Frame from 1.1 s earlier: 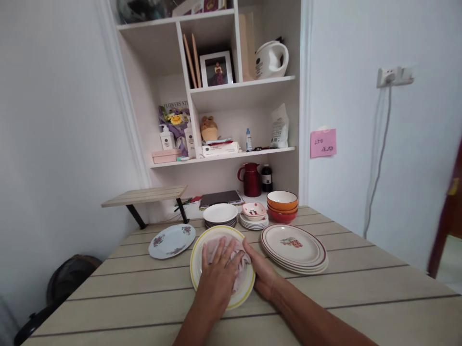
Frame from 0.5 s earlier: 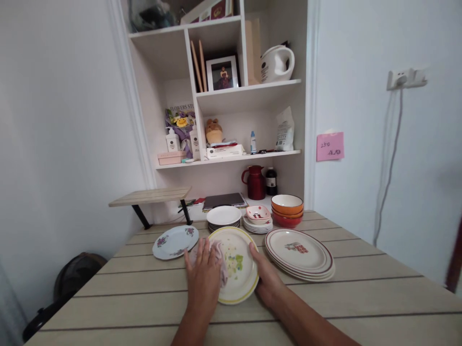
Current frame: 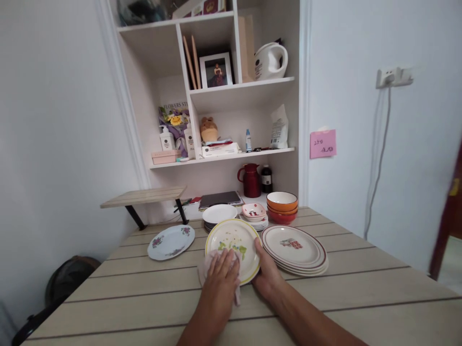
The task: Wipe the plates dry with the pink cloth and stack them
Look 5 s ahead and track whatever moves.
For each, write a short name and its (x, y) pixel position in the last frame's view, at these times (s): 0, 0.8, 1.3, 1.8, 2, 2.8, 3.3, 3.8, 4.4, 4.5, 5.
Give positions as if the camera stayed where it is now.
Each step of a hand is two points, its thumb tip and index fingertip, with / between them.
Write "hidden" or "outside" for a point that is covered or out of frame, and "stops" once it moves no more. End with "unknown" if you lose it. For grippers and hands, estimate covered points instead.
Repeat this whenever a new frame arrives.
yellow-rimmed plate: (233, 252) (232, 254) (223, 269) (224, 273) (223, 277) (236, 253) (225, 276) (239, 252) (230, 270) (234, 261) (228, 268)
pink cloth: (219, 267) (237, 270) (244, 271) (232, 263) (225, 254) (228, 261) (217, 249) (235, 266) (217, 253) (219, 254) (236, 266)
left hand: (231, 280)/(241, 260) (237, 284)/(233, 281) (238, 286)/(240, 268) (234, 277)/(248, 263) (224, 269)/(237, 252) (230, 277)/(243, 259) (219, 266)/(229, 247) (237, 283)/(249, 264) (220, 266)/(227, 247) (223, 269)/(231, 252) (240, 284)/(250, 264)
right hand: (253, 239)/(236, 240) (252, 237)/(233, 241) (245, 240)/(228, 251) (242, 242)/(225, 250) (240, 243)/(223, 250) (257, 236)/(240, 236) (241, 244)/(226, 249) (259, 237)/(245, 236) (244, 243)/(229, 247) (251, 240)/(236, 242) (247, 242)/(231, 247)

